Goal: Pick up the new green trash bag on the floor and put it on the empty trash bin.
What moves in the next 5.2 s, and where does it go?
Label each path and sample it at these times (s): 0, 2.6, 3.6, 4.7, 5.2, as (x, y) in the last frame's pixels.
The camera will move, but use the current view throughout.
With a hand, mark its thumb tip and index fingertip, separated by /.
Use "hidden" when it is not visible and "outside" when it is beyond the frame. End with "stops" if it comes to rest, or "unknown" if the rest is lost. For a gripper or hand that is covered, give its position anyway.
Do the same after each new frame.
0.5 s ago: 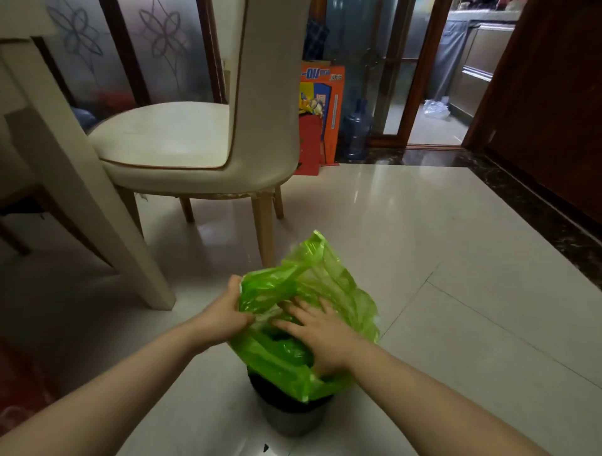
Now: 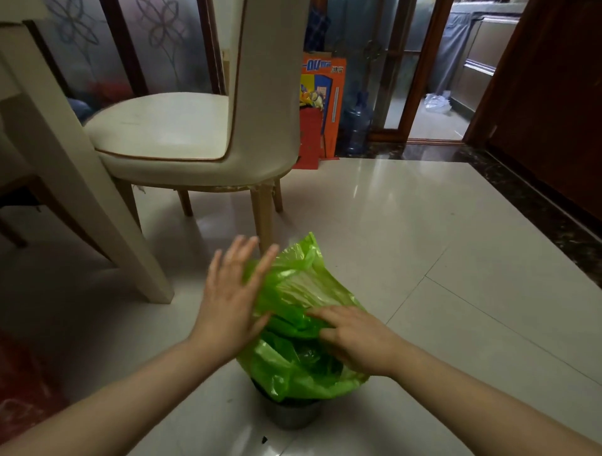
green plastic trash bag: (301, 322) (295, 353) (295, 366) (293, 361) (294, 354)
left hand: (266, 312)/(271, 246) (296, 369)/(305, 349) (273, 375)/(279, 327) (268, 370)/(272, 304) (278, 347)/(267, 295)
right hand: (332, 359)/(324, 346) (304, 326)/(305, 323) (287, 365)/(283, 347) (281, 368)/(280, 356) (318, 315)/(312, 301)

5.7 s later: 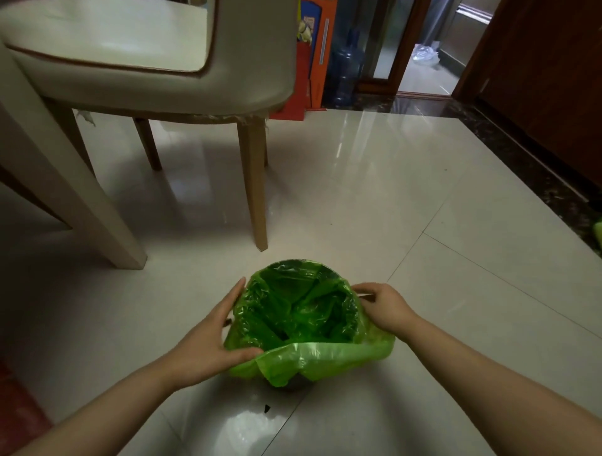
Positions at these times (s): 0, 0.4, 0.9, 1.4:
left hand: (266, 349)/(249, 273) (268, 404)/(261, 386) (251, 401)/(247, 404) (274, 308)/(245, 286)
right hand: (355, 297)/(348, 289) (326, 389)/(319, 369) (344, 405)/(333, 397) (342, 307)/(340, 288)

